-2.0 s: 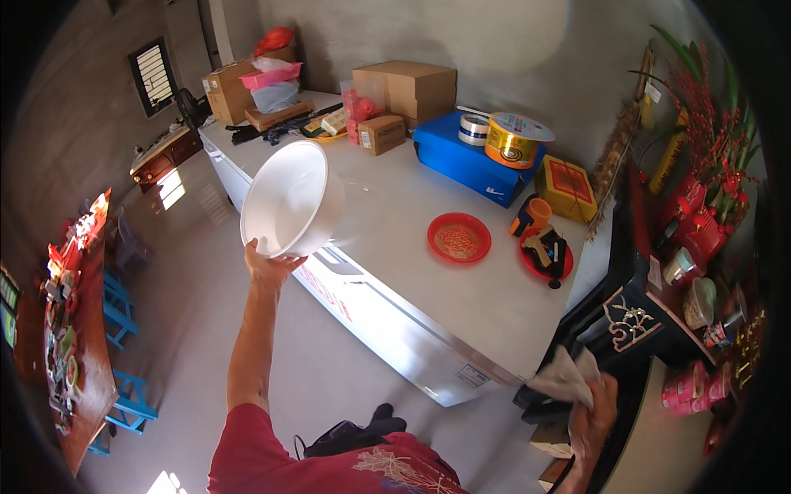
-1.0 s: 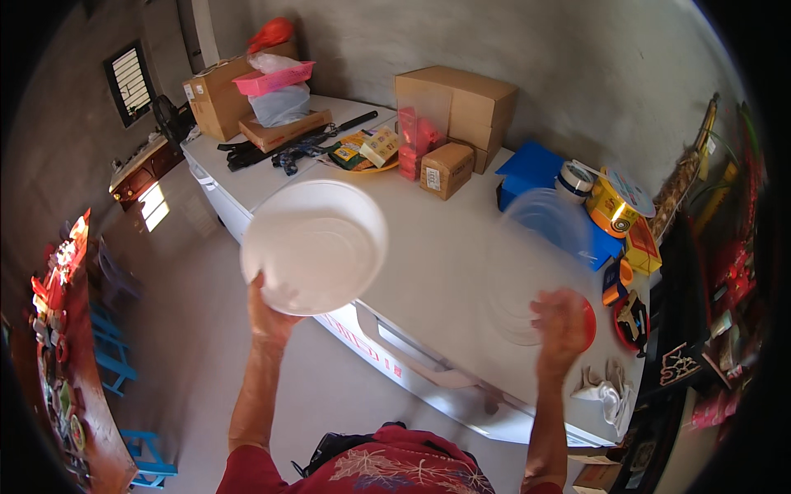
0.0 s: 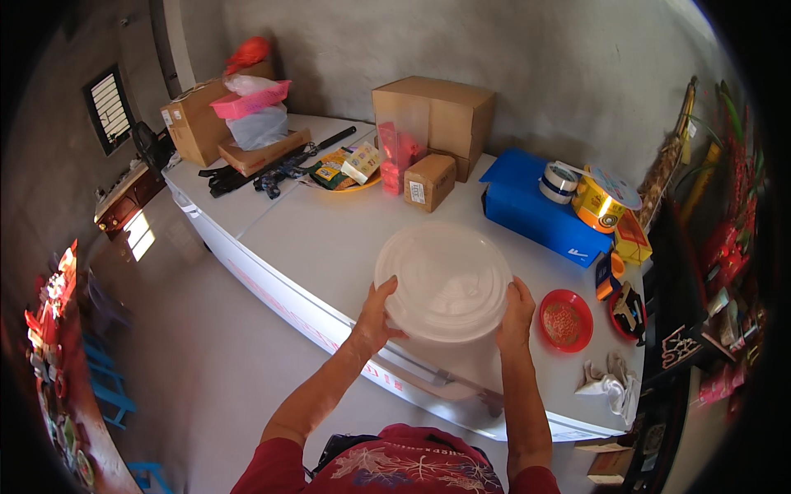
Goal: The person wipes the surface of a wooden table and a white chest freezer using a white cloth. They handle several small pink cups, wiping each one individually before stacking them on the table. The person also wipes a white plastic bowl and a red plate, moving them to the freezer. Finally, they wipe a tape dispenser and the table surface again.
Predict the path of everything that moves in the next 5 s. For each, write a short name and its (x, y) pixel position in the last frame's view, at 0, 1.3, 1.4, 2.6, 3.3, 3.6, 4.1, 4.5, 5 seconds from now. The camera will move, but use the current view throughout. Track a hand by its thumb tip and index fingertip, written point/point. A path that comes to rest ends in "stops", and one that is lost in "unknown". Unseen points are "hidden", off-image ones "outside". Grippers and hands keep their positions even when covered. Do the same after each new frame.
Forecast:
white plastic bowl: (441, 284) (370, 231) stops
clear round plastic lid: (442, 280) (372, 225) stops
left hand: (391, 277)/(396, 277) (298, 234)/(287, 236) (305, 237)/(287, 231) (615, 484)/(623, 480) (647, 493)/(652, 490) outside outside/(666, 489) stops
right hand: (509, 283)/(507, 273) (602, 382)/(623, 370) (594, 382)/(617, 368) unknown

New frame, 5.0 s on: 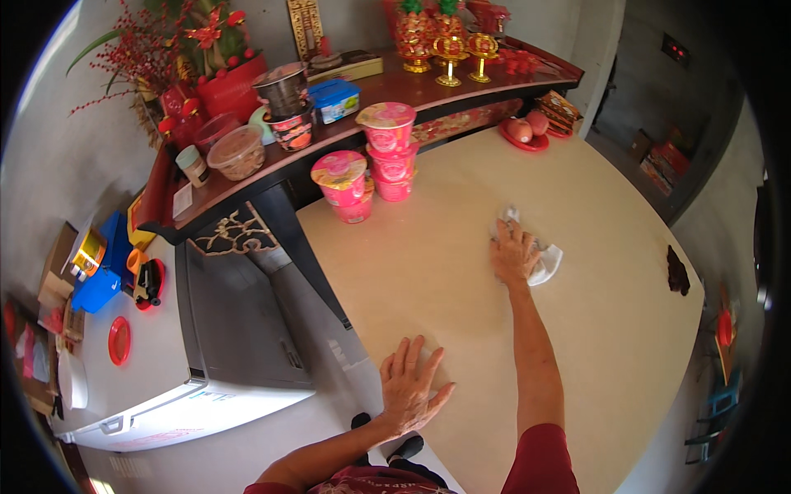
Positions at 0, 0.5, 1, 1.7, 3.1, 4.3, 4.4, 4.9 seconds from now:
white cloth: (531, 252) (381, 258) (348, 247) (476, 420) (511, 396) (493, 183) (465, 169) (455, 215)
left hand: (450, 385)/(442, 352) (453, 405)/(448, 373) (446, 414)/(459, 381) (426, 430)/(414, 403) (482, 428)/(469, 387) (378, 281)/(369, 244) (378, 284)/(370, 246) (381, 274)/(368, 238)
right hand: (494, 246)/(500, 224) (355, 276)/(341, 255) (324, 263)/(315, 244) (443, 444)/(433, 425) (467, 403)/(479, 378) (469, 179)/(474, 170) (443, 170)/(447, 161) (431, 231)/(431, 211)

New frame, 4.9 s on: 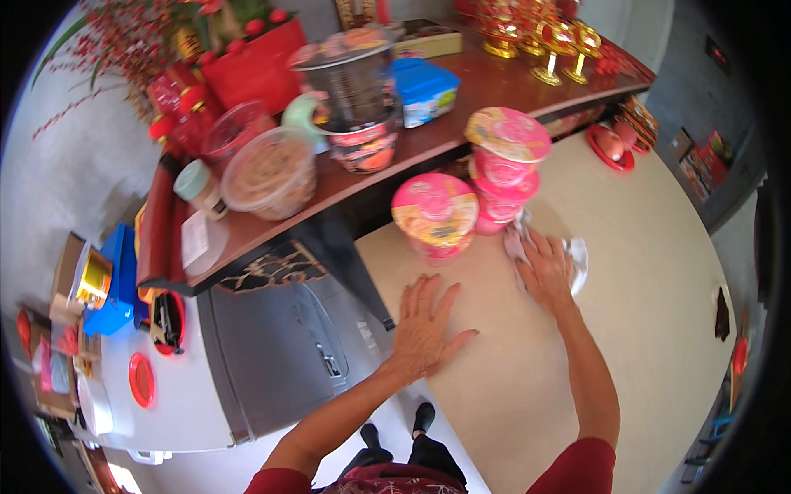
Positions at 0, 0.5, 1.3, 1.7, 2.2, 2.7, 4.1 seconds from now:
white cloth: (550, 254) (423, 285) (378, 421) (198, 408) (183, 388) (142, 402) (151, 395)
red plate with gold pattern: (141, 379) (141, 379) (141, 379) (141, 379) (150, 380) (148, 387) (160, 390)
left hand: (467, 332)/(454, 287) (382, 355)/(366, 334) (211, 416)/(202, 409) (158, 413)/(152, 410) (145, 393)/(148, 397) (136, 392)/(140, 382) (139, 387)/(149, 378)
right hand: (519, 268)/(521, 243) (399, 297)/(394, 265) (385, 438)/(376, 412) (213, 426)/(193, 411) (197, 401)/(177, 387) (148, 406)/(132, 397) (161, 413)/(155, 399)

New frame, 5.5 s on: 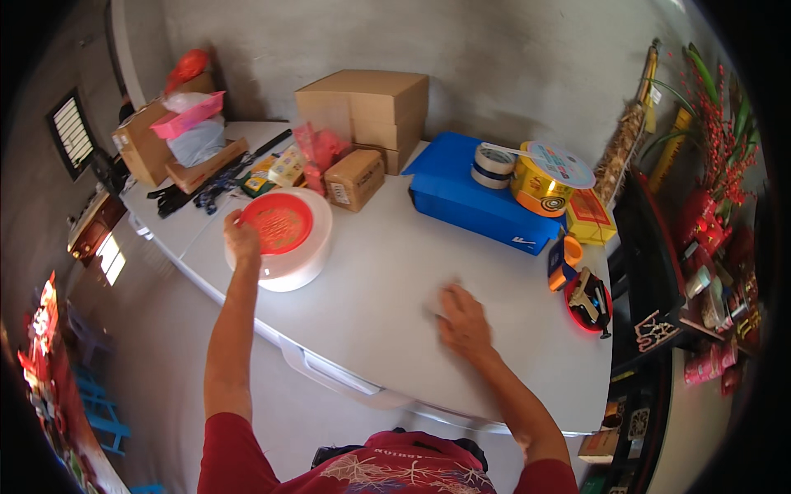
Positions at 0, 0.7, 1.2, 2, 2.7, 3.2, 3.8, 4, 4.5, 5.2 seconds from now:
white cloth: (452, 294) (504, 258) (419, 265) (518, 368) (585, 386) (583, 386) (520, 321) (501, 283) (497, 297) (579, 306)
red plate holding a toy gun and tools: (588, 301) (588, 301) (588, 301) (588, 301) (584, 305) (557, 326) (446, 278) (434, 264) (425, 253) (425, 253)
left hand: (246, 222)/(243, 211) (247, 222)/(237, 210) (268, 257)/(253, 241) (496, 314)/(495, 303) (559, 317)/(545, 310) (517, 339)/(511, 330) (412, 296)/(405, 289) (402, 283)/(396, 277) (379, 267)/(365, 268) (551, 290)/(534, 271)
right hand: (448, 319)/(448, 293) (501, 273)/(505, 255) (421, 275)/(416, 255) (521, 397)/(521, 377) (582, 408)/(588, 388) (583, 408)/(586, 388) (518, 340)/(520, 317) (496, 299)/(495, 278) (500, 322)/(497, 301) (575, 328)/(577, 310)

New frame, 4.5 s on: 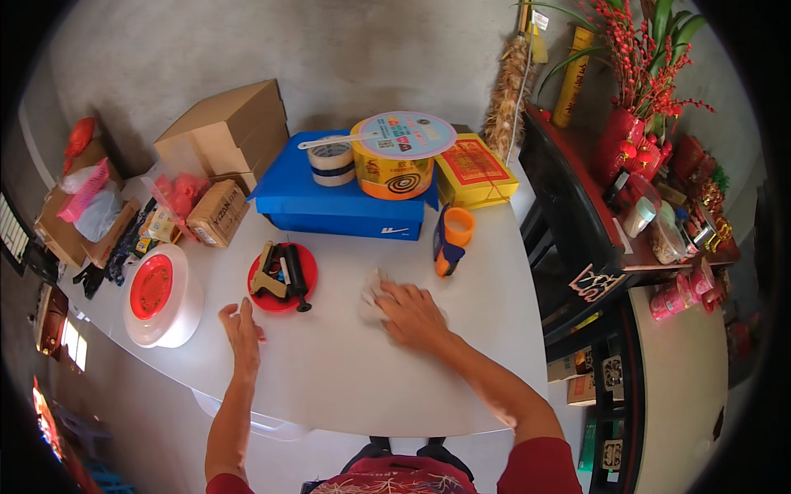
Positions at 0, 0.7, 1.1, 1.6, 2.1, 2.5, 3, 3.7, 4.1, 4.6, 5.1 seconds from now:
white cloth: (378, 298) (483, 279) (422, 234) (503, 220) (530, 306) (489, 378) (404, 271) (394, 392) (385, 352) (392, 351) (407, 383)
orange and blue tape dispenser: (452, 238) (442, 240) (386, 310) (371, 316) (378, 316) (334, 365) (259, 393) (319, 380) (362, 402) (383, 390) (363, 411)
left hand: (247, 302)/(240, 305) (439, 273)/(415, 257) (380, 348)/(353, 328) (363, 349)/(341, 336) (372, 343)/(353, 331) (329, 392)/(309, 363) (272, 423)/(245, 399) (328, 407)/(297, 380) (365, 409)/(374, 396) (397, 398)/(378, 369) (370, 435)/(357, 403)
right hand: (391, 323)/(380, 302) (486, 305)/(483, 284) (434, 249)/(430, 232) (494, 224)/(499, 210) (525, 316)/(533, 295) (481, 404)/(491, 382) (401, 294)/(409, 269) (390, 411)/(390, 391) (383, 374)/(381, 353) (397, 371)/(403, 350) (409, 389)/(403, 372)

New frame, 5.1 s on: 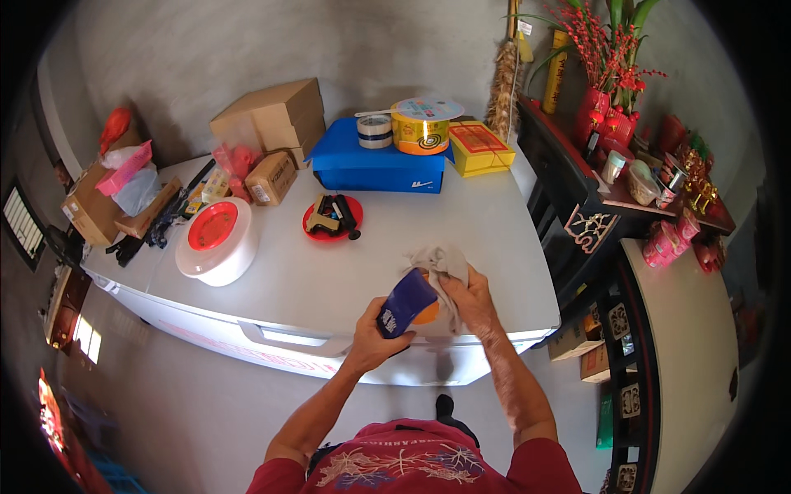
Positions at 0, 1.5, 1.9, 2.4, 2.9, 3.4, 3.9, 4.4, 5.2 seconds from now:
white cloth: (444, 274) (417, 331) (424, 343) (417, 331) (382, 342) (358, 331) (366, 317) (328, 317) (408, 347)
orange and blue tape dispenser: (409, 303) (373, 292) (361, 283) (379, 291) (352, 309) (338, 308) (336, 322) (353, 367) (365, 306)
left hand: (412, 336)/(401, 307) (363, 300)/(374, 293) (354, 290)/(362, 285) (366, 301)/(365, 286) (342, 302)/(351, 296) (310, 304)/(343, 291) (300, 312)/(335, 296) (320, 322)/(346, 313) (333, 302)/(351, 295)
right hand: (447, 276)/(440, 268) (417, 353)/(406, 331) (434, 355)/(423, 339) (412, 333)/(410, 317) (384, 357)/(379, 332) (366, 347)/(360, 320) (366, 336)/(362, 308) (341, 345)/(336, 311) (391, 349)/(397, 328)

